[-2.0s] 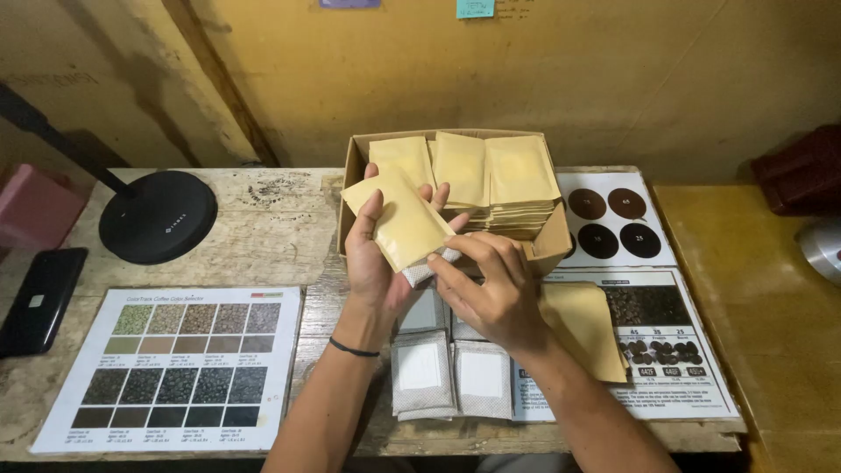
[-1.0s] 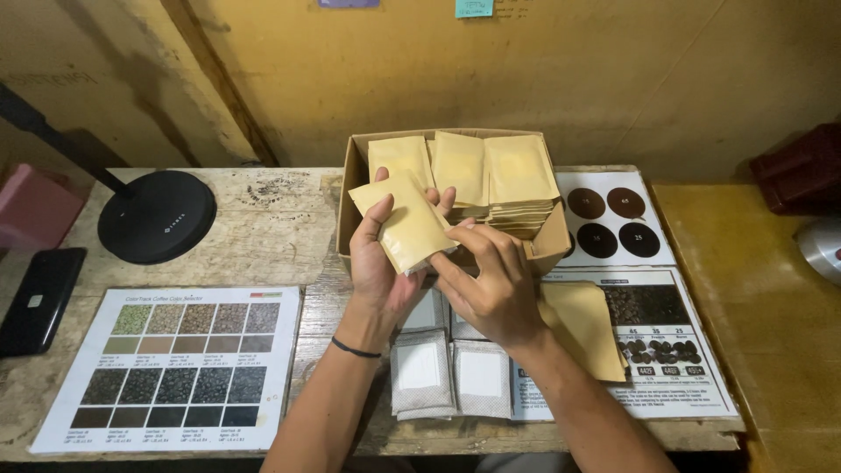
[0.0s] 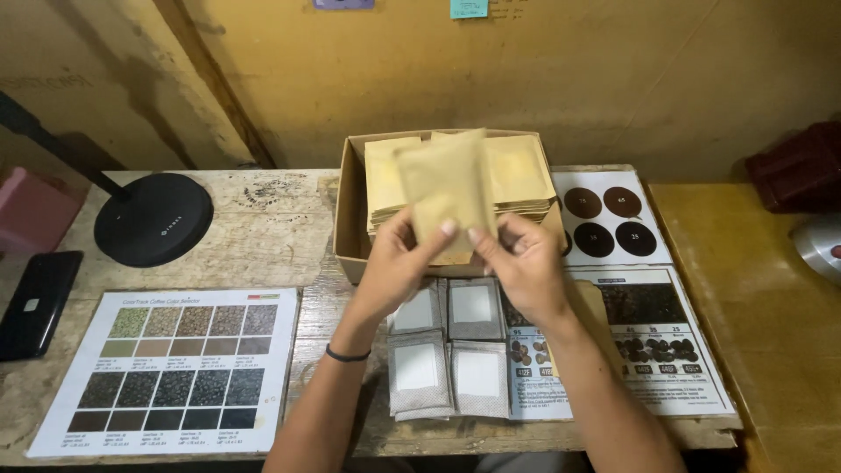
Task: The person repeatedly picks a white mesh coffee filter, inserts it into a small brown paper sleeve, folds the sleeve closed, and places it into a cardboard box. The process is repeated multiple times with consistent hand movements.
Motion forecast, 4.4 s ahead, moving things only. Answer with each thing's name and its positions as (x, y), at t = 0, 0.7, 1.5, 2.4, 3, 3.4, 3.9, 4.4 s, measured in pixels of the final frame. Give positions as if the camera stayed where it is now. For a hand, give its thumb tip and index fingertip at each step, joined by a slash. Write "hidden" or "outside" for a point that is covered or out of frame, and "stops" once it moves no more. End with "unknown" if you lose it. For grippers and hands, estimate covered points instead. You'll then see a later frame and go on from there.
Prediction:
brown paper sleeve: (445, 188) (455, 184) (448, 212) (451, 192) (515, 157) stops
left hand: (455, 222)/(457, 216) (461, 235)/(453, 249) (455, 222)/(452, 220) (442, 217)/(427, 211) (512, 173)/(489, 162) (511, 175)/(488, 148) (505, 171)/(511, 158) (569, 375)/(580, 350)
right hand: (466, 234)/(474, 246) (468, 221)/(477, 240) (476, 229)/(487, 253) (513, 202)/(523, 208) (570, 205)/(566, 197) (567, 205)/(565, 197) (576, 195)/(577, 193) (607, 214)/(596, 210)

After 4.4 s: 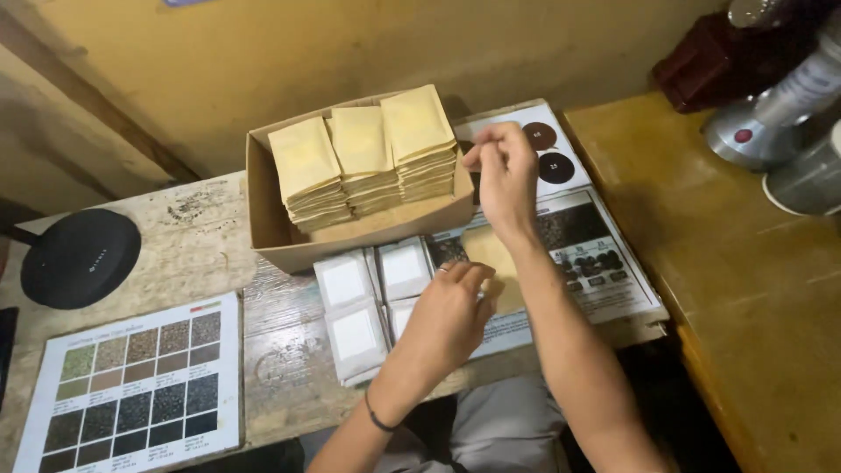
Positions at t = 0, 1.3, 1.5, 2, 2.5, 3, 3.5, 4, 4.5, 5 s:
brown paper sleeve: (493, 263) (509, 262) (508, 262) (423, 206) (330, 134) (310, 149) (315, 159) (314, 167) (348, 176) (336, 175)
left hand: (489, 304)/(495, 279) (506, 308)/(499, 298) (503, 303)/(502, 297) (401, 224)/(392, 221) (254, 158)/(266, 161) (348, 199)/(339, 188) (345, 196)/(346, 197) (340, 196)/(347, 182) (369, 221)/(359, 215) (288, 178)/(298, 180)
right hand: (488, 145)/(478, 144) (534, 308)/(524, 305) (534, 307)/(524, 305) (469, 197)/(471, 175) (391, 137)/(403, 145) (346, 189)/(334, 181) (350, 186)/(340, 183) (344, 197)/(340, 181) (383, 192)/(370, 174) (387, 182)/(401, 173)

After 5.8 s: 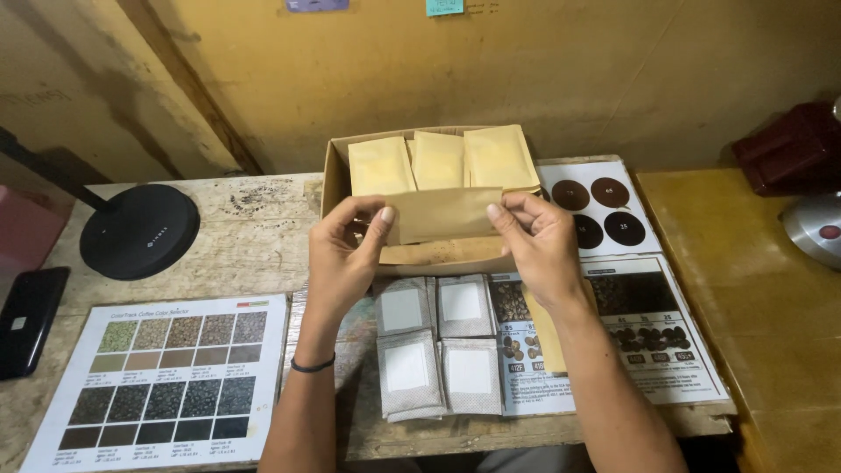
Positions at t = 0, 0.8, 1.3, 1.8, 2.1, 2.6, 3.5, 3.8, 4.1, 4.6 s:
brown paper sleeve: (442, 215) (454, 209) (463, 186) (387, 235) (383, 234) (383, 229) (392, 239) (391, 236) (381, 230) (351, 217)
white mesh coffee filter: (470, 376) (470, 376) (470, 376) (470, 376) (470, 376) (470, 376) (470, 376) (472, 370) (492, 324) (436, 263)
left hand: (391, 209)/(395, 207) (405, 230)/(401, 235) (365, 201)/(376, 211) (366, 204)/(359, 190) (357, 204)/(362, 186) (353, 201)/(354, 175) (364, 205)/(401, 188) (364, 207)/(377, 178) (345, 202)/(356, 172) (304, 193)/(316, 168)
right hand: (493, 208)/(488, 207) (507, 198)/(506, 201) (513, 204)/(514, 211) (389, 305)/(401, 282) (393, 312)/(399, 283) (485, 272)/(483, 261) (460, 382)/(491, 344) (486, 353)/(493, 352) (516, 298)/(516, 298) (421, 256)/(432, 221)

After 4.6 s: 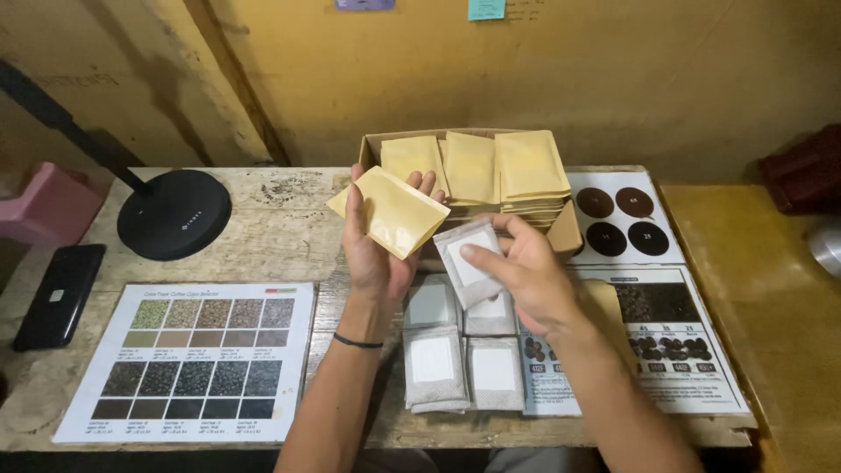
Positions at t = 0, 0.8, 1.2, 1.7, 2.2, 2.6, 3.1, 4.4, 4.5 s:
brown paper sleeve: (392, 212) (413, 212) (420, 215) (427, 219) (431, 219) (428, 219) (427, 220) (420, 223) (418, 220)
white mesh coffee filter: (472, 261) (475, 267) (477, 272) (482, 280) (483, 286) (480, 281) (476, 281) (480, 248) (469, 264)
left hand: (351, 186)/(359, 163) (364, 184)/(422, 163) (370, 184)/(436, 168) (378, 185)/(448, 170) (381, 189)/(456, 171) (377, 184)/(454, 171) (374, 183)/(454, 173) (453, 222)/(455, 199) (442, 219)/(463, 202)
right hand: (462, 253)/(471, 220) (464, 254)/(476, 228) (467, 257)/(476, 234) (474, 240)/(468, 236) (473, 243)/(470, 243) (466, 260)/(478, 229) (462, 264)/(483, 226) (467, 252)/(456, 249) (456, 261)/(459, 248)

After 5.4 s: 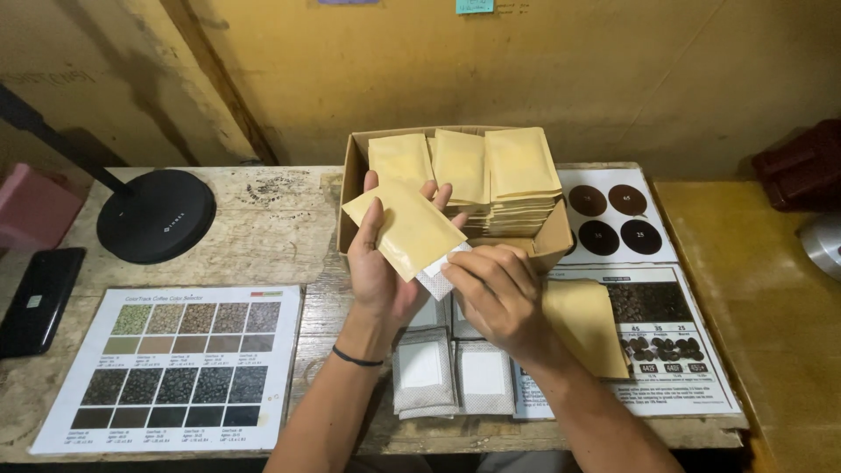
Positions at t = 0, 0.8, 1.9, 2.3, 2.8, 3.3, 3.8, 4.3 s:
brown paper sleeve: (405, 227) (406, 230) (414, 231) (423, 224) (456, 186) (455, 187) (452, 183) (459, 188)
left hand: (379, 201)/(374, 172) (387, 204)/(393, 181) (397, 207)/(406, 182) (421, 207)/(449, 181) (471, 234)/(462, 216) stops
right hand: (454, 266)/(442, 268) (451, 264)/(435, 264) (458, 256)/(445, 262) (459, 250)/(457, 249) (487, 224)/(488, 240) (486, 225)/(490, 247) (480, 230)/(483, 241) (480, 230)/(488, 250)

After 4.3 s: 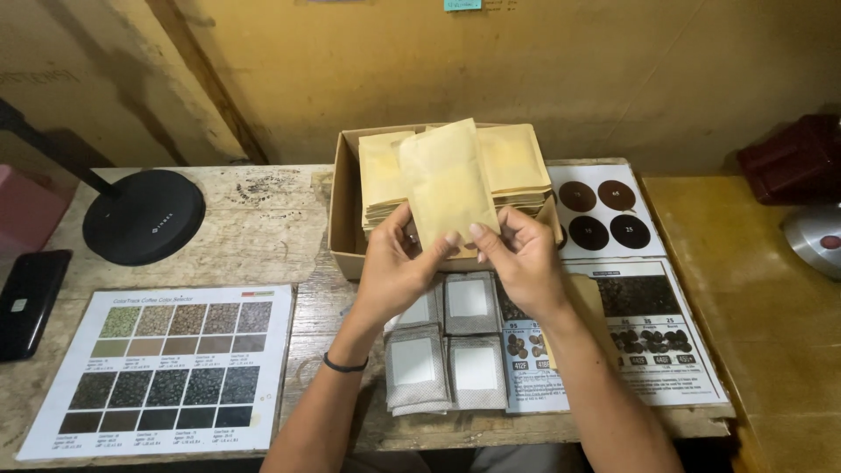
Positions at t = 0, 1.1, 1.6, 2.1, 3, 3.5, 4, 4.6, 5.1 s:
brown paper sleeve: (448, 184) (440, 153) (444, 160) (447, 157) (438, 157) stops
brown paper sleeve: (586, 315) (586, 315) (586, 315) (586, 315) (586, 315) (586, 315) (579, 324) (502, 219) (463, 170)
left hand: (460, 231)/(447, 211) (454, 170)/(424, 151) (453, 176)/(426, 147) (467, 186)/(465, 172) (571, 395)/(578, 373) (594, 406)/(596, 378) (591, 397)/(592, 386) (472, 240)/(467, 256) (464, 216)/(455, 210)
right hand: (470, 226)/(478, 246) (548, 191)/(544, 209) (543, 193)/(541, 210) (538, 195)/(534, 212) (583, 276)/(574, 269) (578, 343)/(625, 308) (606, 334)/(617, 334) (543, 248)/(565, 219) (462, 221)/(459, 222)

